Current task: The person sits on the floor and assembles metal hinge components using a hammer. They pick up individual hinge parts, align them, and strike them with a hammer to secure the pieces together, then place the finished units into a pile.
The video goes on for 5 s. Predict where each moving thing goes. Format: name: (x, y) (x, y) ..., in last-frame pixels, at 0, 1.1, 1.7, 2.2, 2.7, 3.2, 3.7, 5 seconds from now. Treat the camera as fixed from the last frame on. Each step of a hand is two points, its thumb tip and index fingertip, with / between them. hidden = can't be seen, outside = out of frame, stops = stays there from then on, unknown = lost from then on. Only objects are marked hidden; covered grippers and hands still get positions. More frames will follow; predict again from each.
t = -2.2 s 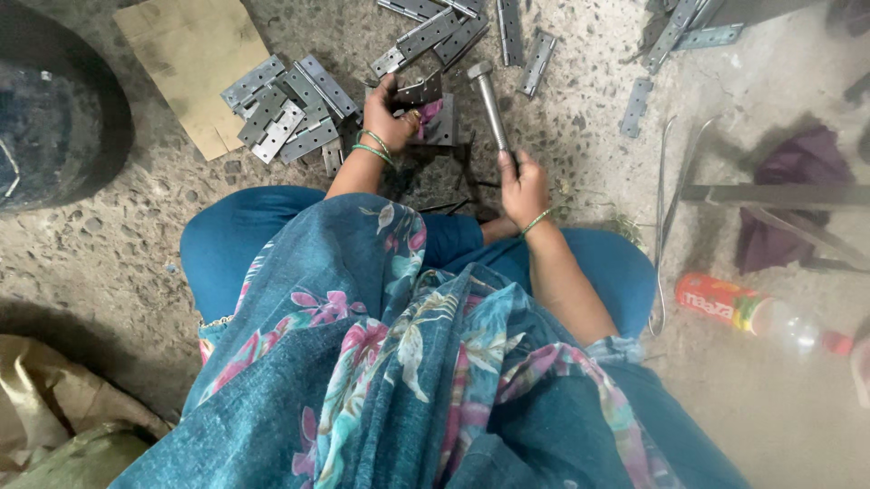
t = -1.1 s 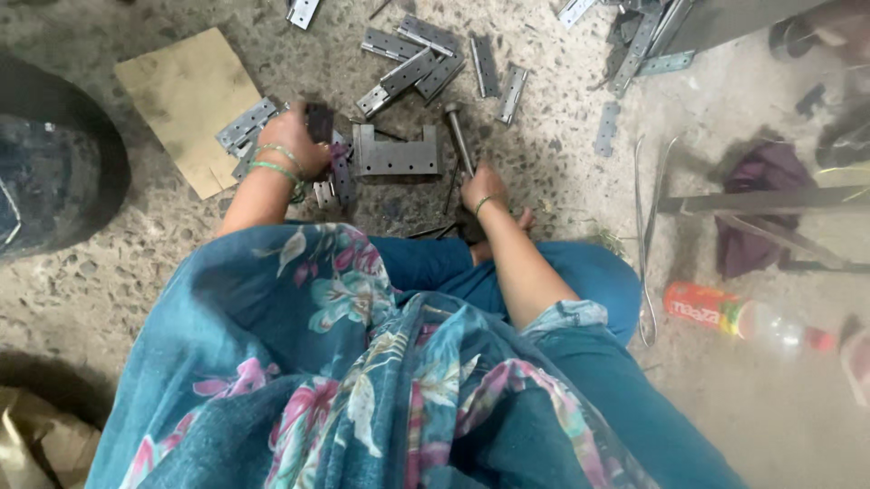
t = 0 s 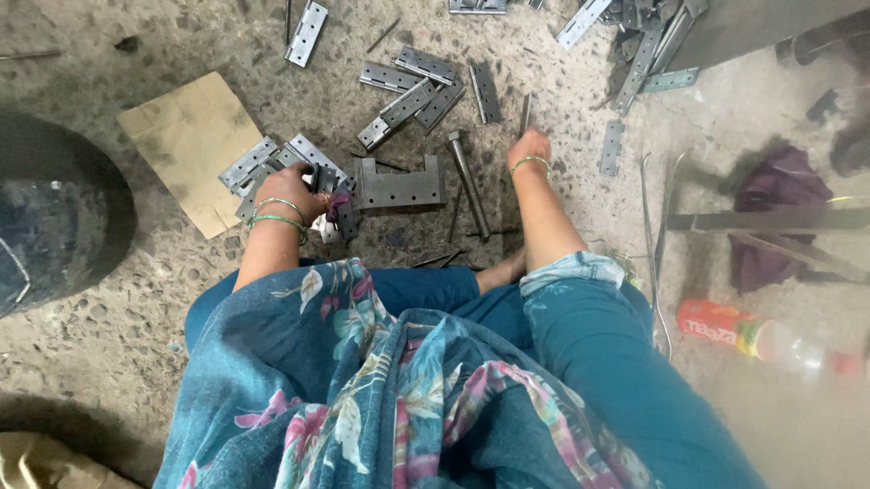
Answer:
large steel bolt used as hammer: (468, 183) (468, 183) (468, 183) (468, 183) (468, 183) (462, 174) (463, 160) (486, 166)
steel hinge: (317, 178) (300, 197) (300, 197) (300, 197) (300, 197) (300, 197) (300, 197) hidden
steel hinge: (526, 115) (433, 188) (427, 190) (415, 201) (420, 192) (407, 180) (406, 179) (332, 160)
left hand: (329, 202)/(309, 171) (389, 188)/(377, 165) (402, 183)/(396, 167) (411, 189)/(405, 178) (415, 184)/(411, 167) (401, 185)/(402, 166) (404, 184)/(406, 162) (331, 169)/(327, 142)
right hand: (518, 133)/(524, 128) (438, 194)/(436, 190) (434, 197)/(438, 193) (433, 196)/(428, 199) (448, 184)/(445, 184) (477, 205)/(486, 193) (478, 177)/(470, 187) (479, 176)/(491, 185)

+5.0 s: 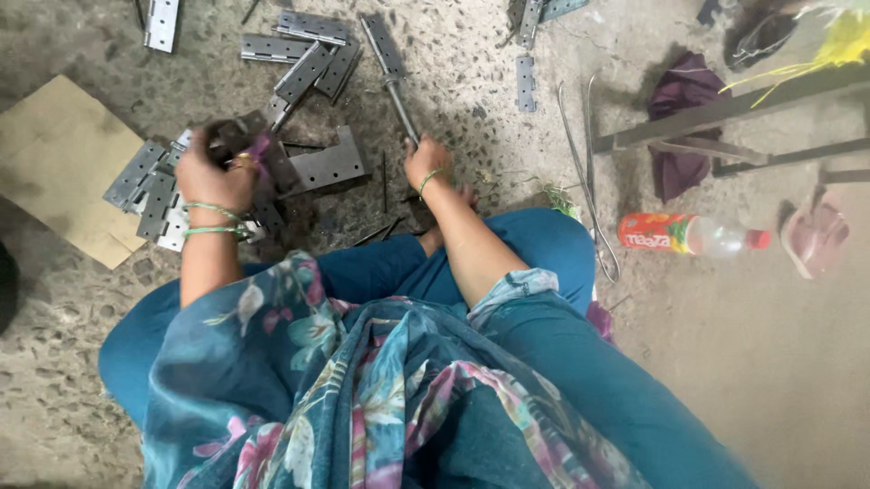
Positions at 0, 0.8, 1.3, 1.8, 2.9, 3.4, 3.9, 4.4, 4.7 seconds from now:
large steel bolt used as hammer: (402, 111) (356, 128) stops
steel hinge: (238, 139) (161, 164) (166, 153) hidden hidden hidden hidden hidden hidden
steel hinge: (381, 45) (361, 24) (363, 31) (327, 145) (303, 142) (274, 172) (245, 174) (251, 181) (260, 181)
left hand: (242, 151)/(228, 122) (181, 181)/(143, 160) (191, 148)/(147, 150) (218, 141)/(184, 120) (280, 153)/(259, 131) (263, 145)/(247, 130) (253, 157)/(245, 145) (255, 165)/(250, 153) (257, 168)/(256, 152)
right hand: (404, 130)/(418, 138) (365, 65)/(381, 50) (386, 39)/(384, 36) (342, 165)/(344, 132) (316, 144)/(317, 142) (284, 172)/(279, 163) (288, 181)/(282, 179) (300, 168)/(291, 161) (314, 166)/(312, 166)

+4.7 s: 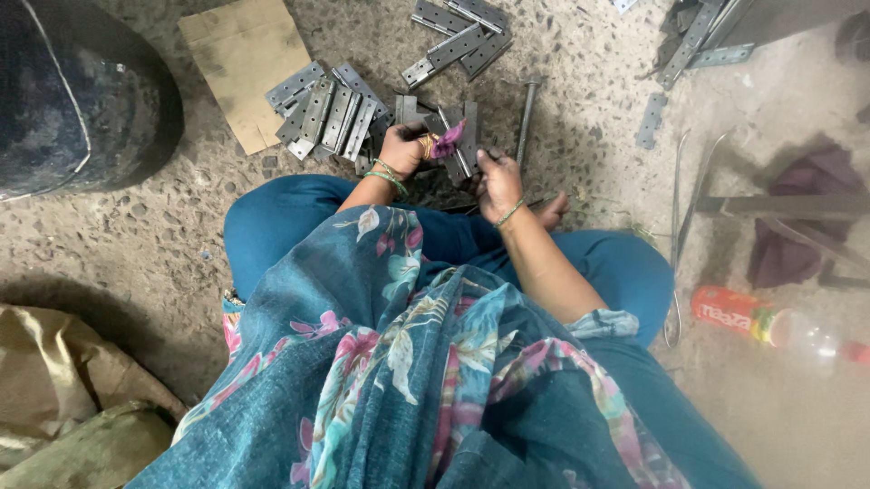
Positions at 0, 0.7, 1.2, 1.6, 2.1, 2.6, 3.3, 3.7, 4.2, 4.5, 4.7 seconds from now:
large steel bolt used as hammer: (525, 125) (525, 125) (522, 112) (521, 111) (500, 86) (456, 117) (548, 68) (540, 103) stops
steel hinge: (454, 144) (470, 156) (461, 117) (446, 124) (448, 121) (437, 120) (336, 82) (343, 127) hidden hidden hidden
steel hinge: (455, 46) (455, 46) (455, 46) (455, 46) (455, 46) (455, 46) (455, 46) (446, 47) (467, 50) (467, 110) (466, 109)
left hand: (444, 135)/(445, 123) (456, 160)/(465, 131) (458, 125)/(455, 112) (440, 137)/(438, 120) (440, 133)/(435, 120) (439, 133)/(436, 120) (334, 92)/(328, 85) (336, 99)/(314, 79) (382, 93)/(370, 56) (388, 102)/(382, 70) (389, 110)/(387, 83)
right hand: (479, 150)/(478, 149) (491, 142)/(485, 146) (512, 143)/(529, 131) (505, 137)/(515, 138) (487, 137)/(478, 148) (467, 146)/(460, 163) (521, 90)/(540, 68) (461, 66)/(440, 23) (463, 63)/(475, 55) (466, 118)/(470, 121) (464, 126)/(457, 137)

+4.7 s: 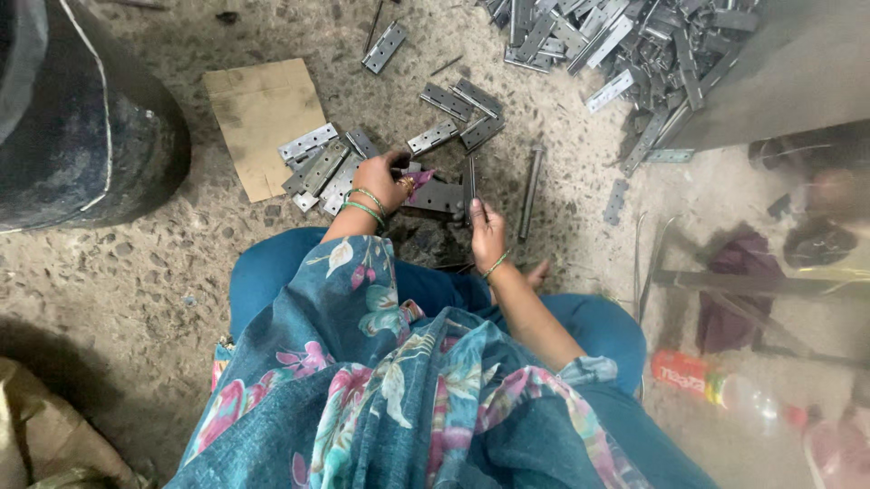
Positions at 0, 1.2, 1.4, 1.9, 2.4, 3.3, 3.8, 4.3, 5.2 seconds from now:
steel hinge: (472, 183) (449, 212) (448, 212) (445, 205) (346, 152) hidden hidden hidden hidden
steel hinge: (481, 132) (481, 132) (481, 132) (481, 132) (481, 132) (473, 130) (493, 143) (494, 168) (475, 200)
left hand: (409, 179)/(409, 156) (449, 196)/(441, 179) (447, 199)/(442, 184) (444, 190)/(445, 175) (343, 156)/(338, 142) (369, 165)/(350, 139) (379, 156)/(353, 129) (392, 153)/(382, 126) (437, 193)/(433, 181)
right hand: (473, 199)/(462, 206) (455, 220)/(452, 212) (467, 216)/(465, 207) (467, 220)/(465, 214) (482, 180)/(489, 173) (482, 146)/(467, 122) (487, 150)/(487, 126) (489, 176)/(490, 164) (485, 210)/(478, 212)

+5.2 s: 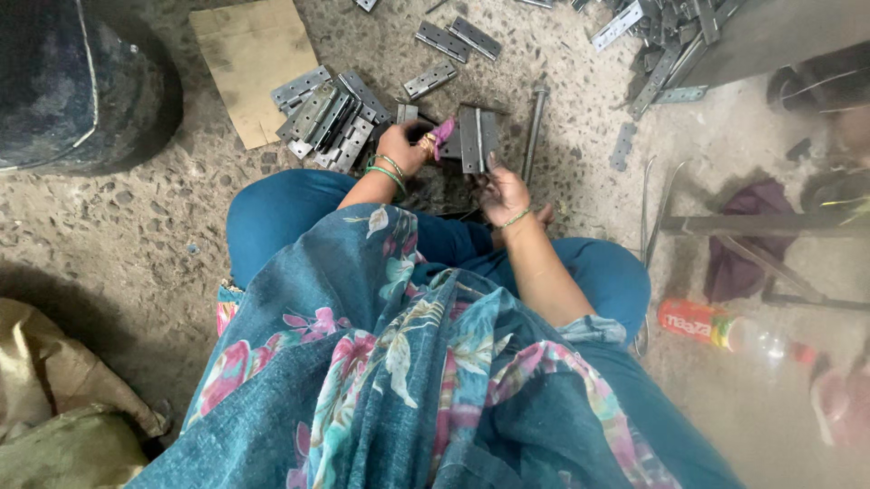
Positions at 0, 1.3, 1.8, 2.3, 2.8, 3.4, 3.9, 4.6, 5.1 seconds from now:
steel hinge: (477, 140) (343, 148) stops
steel hinge: (474, 38) (474, 38) (475, 36) (464, 28) (474, 57) (465, 151) (490, 128) (452, 143) (429, 149)
left hand: (438, 135)/(434, 124) (456, 210)/(457, 196) (459, 208)/(458, 190) (458, 208)/(458, 191) (454, 199)/(452, 180) (444, 202)/(439, 181) (433, 161)/(428, 143) (418, 133)/(421, 126) (429, 144)/(423, 130)
right hand: (488, 153)/(480, 155) (394, 137)/(388, 122) (447, 71)/(455, 40) (447, 64)/(458, 37) (479, 80)/(488, 56) (466, 168)/(479, 143) (505, 140)/(497, 135) (456, 160)/(461, 150) (442, 169)/(438, 165)

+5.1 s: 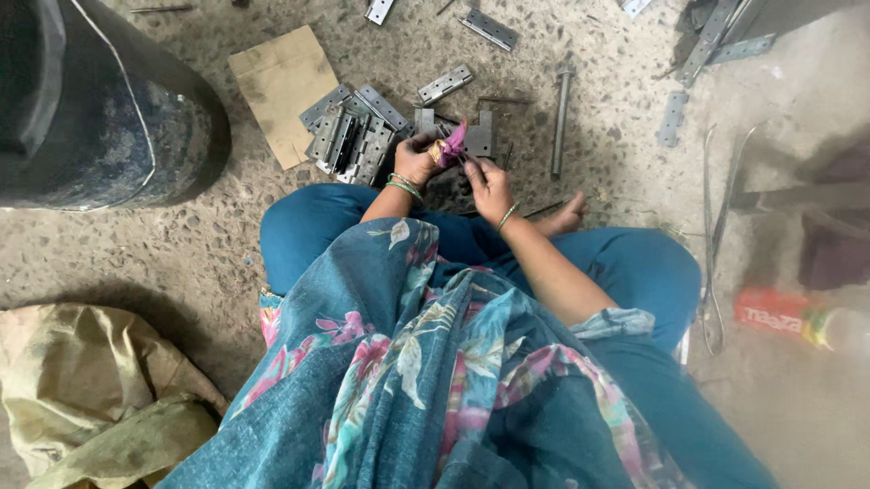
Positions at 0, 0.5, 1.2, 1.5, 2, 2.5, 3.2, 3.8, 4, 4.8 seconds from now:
large steel bolt used as hammer: (560, 120) (560, 120) (560, 120) (560, 120) (569, 120) (572, 121) (478, 126) (510, 117) (554, 119) (540, 168)
steel hinge: (451, 143) (458, 156) (465, 157) (453, 130) (452, 136) (461, 136) (453, 137) (444, 132) (421, 123) (347, 102)
left hand: (452, 138)/(447, 125) (450, 148)/(450, 137) (448, 160)/(451, 142) (438, 132)/(439, 111) (446, 145)/(457, 128) (448, 151)/(460, 133) (445, 148)/(453, 131) (444, 142)/(439, 125) (433, 127)/(426, 113) (371, 122)/(346, 104)
right hand: (469, 161)/(465, 158) (479, 157)/(479, 151) (488, 156)/(477, 157) (535, 135)/(549, 129) (561, 164)/(574, 149) (551, 148)/(562, 149) (492, 166)/(485, 181) (519, 145)/(518, 164) (549, 130)/(555, 144) (533, 98)/(546, 70)

